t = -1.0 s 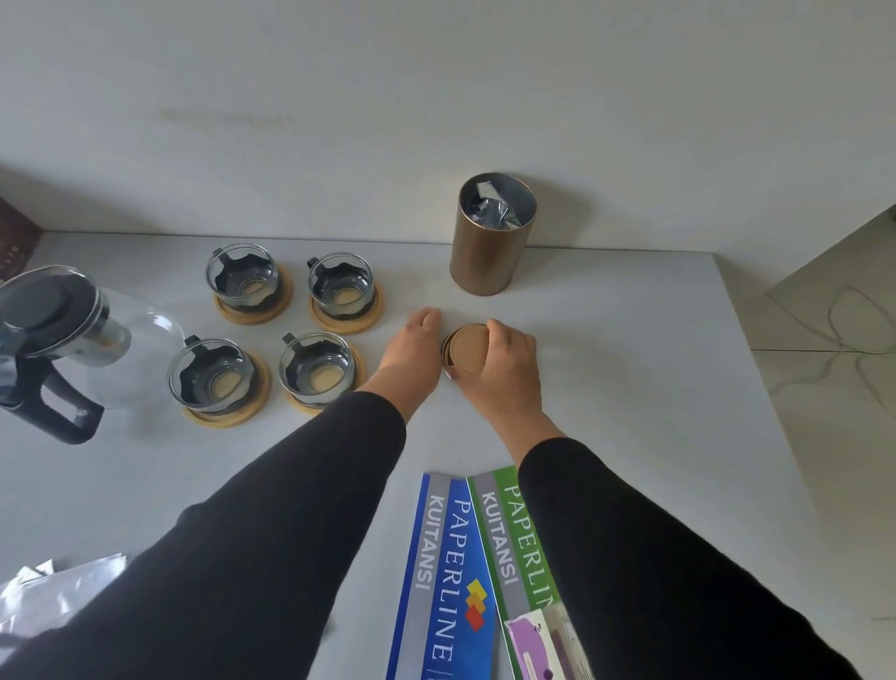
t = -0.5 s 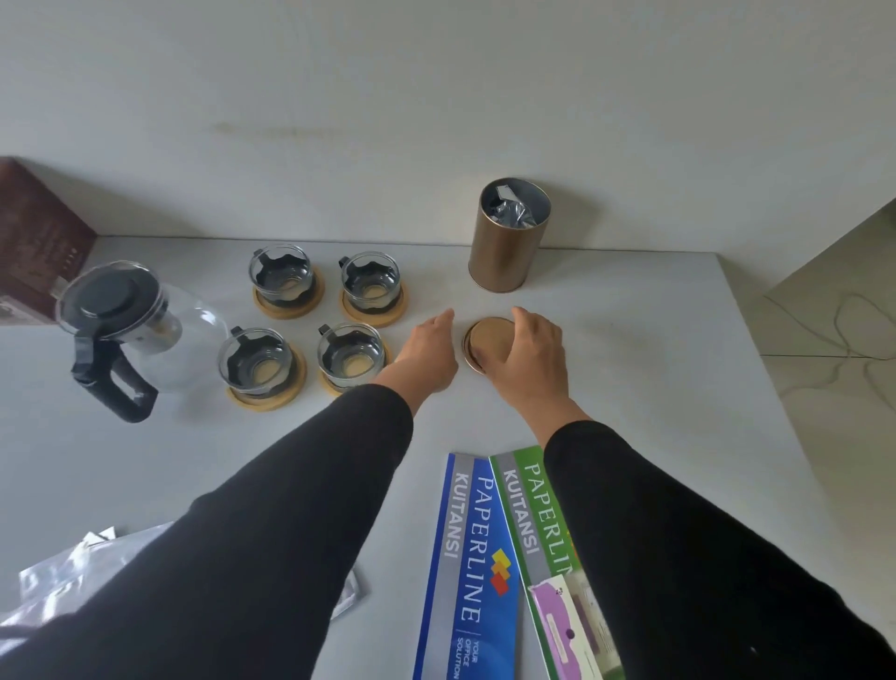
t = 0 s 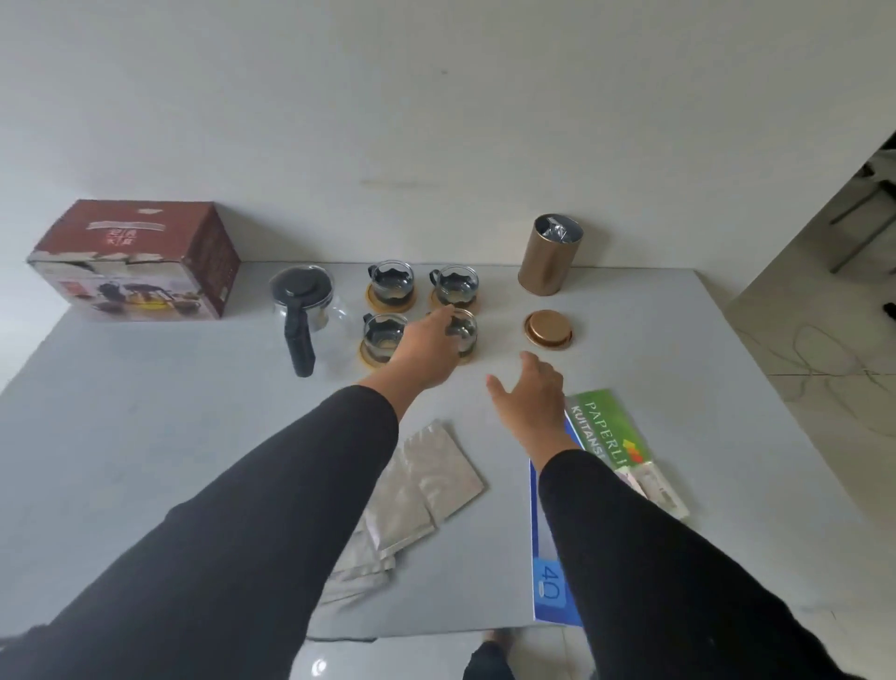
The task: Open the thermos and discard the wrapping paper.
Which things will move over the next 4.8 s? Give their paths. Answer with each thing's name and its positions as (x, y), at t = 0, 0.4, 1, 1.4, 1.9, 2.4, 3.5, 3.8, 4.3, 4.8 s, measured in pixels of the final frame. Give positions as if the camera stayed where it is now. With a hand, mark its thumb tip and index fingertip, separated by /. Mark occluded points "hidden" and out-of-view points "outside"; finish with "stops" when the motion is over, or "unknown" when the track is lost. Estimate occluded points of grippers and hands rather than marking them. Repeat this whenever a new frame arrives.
bunch of silver foil wrappers: (406, 502) (406, 502) (363, 498) (364, 496) (364, 499) (356, 508) (348, 542) (347, 545) (366, 536) (506, 484)
left hand: (451, 333)/(449, 305) (324, 501)/(263, 442) (347, 530)/(280, 462) (340, 516)/(298, 485) (337, 497)/(310, 491) (323, 511)/(303, 533) (306, 554)/(305, 556) (309, 564)/(313, 560) (328, 567)/(333, 565) (478, 519)/(470, 505)
right hand: (491, 375)/(523, 354) (405, 492)/(460, 440) (350, 528)/(406, 455) (330, 529)/(389, 470) (326, 534)/(394, 471) (352, 513)/(385, 500) (308, 584)/(377, 527) (307, 588)/(376, 536) (335, 591)/(389, 545) (482, 540)/(568, 501)

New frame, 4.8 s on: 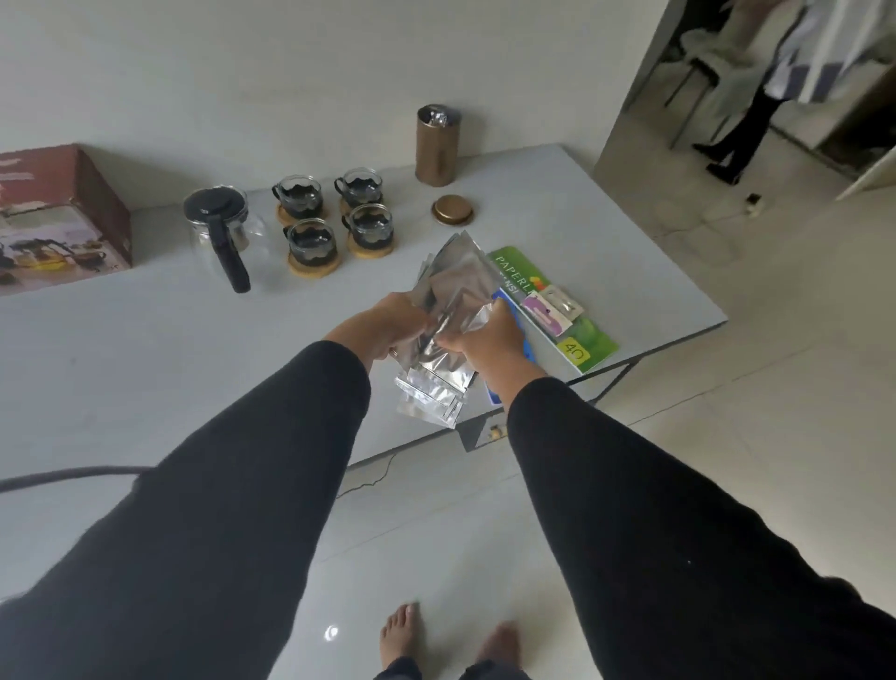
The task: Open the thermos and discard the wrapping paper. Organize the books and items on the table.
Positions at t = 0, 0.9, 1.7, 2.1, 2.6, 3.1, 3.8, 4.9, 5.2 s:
bunch of silver foil wrappers: (445, 327) (735, 443) hidden hidden hidden hidden hidden hidden hidden
blue Paperline receipt book: (510, 329) (510, 329) (510, 329) (510, 329) (510, 329) (492, 335) (491, 406) (498, 194) (487, 176)
green Paperline receipt book: (549, 307) (549, 307) (549, 307) (549, 307) (549, 307) (541, 308) (498, 335) (528, 214) (517, 197)
small purple and white package: (553, 308) (553, 308) (553, 308) (553, 308) (553, 308) (547, 312) (499, 341) (528, 213) (517, 197)
left hand: (428, 329)/(419, 327) (722, 438)/(720, 439) (682, 459)/(680, 442) (767, 369)/(764, 348) (542, 292)/(531, 286) (477, 300)/(452, 315) (476, 304)/(467, 308) (512, 187)/(509, 195) (503, 175)/(500, 186)
right hand: (434, 336)/(490, 300) (742, 446)/(764, 438) (711, 474)/(713, 465) (802, 376)/(800, 370) (626, 292)/(624, 298) (544, 287)/(554, 290) (487, 310)/(512, 301) (519, 186)/(540, 192) (512, 173)/(530, 174)

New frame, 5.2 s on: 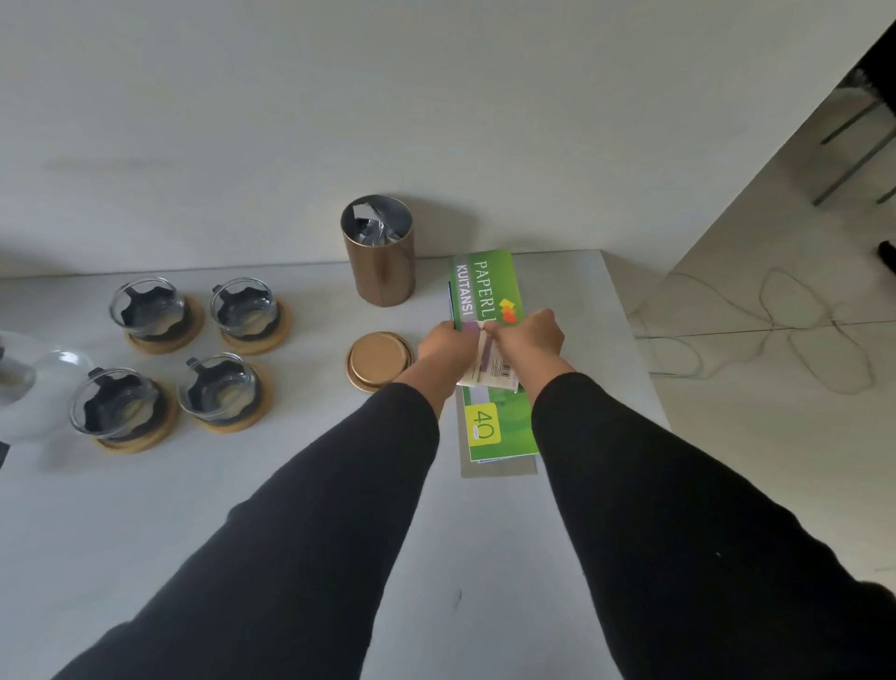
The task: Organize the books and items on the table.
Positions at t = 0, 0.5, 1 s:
blue Paperline receipt book: (454, 311) (493, 441) hidden
left hand: (468, 328)/(469, 334) (461, 323)/(452, 323) (460, 320)/(452, 307)
right hand: (488, 323)/(525, 322) (486, 299)/(493, 325) (487, 289)/(500, 304)

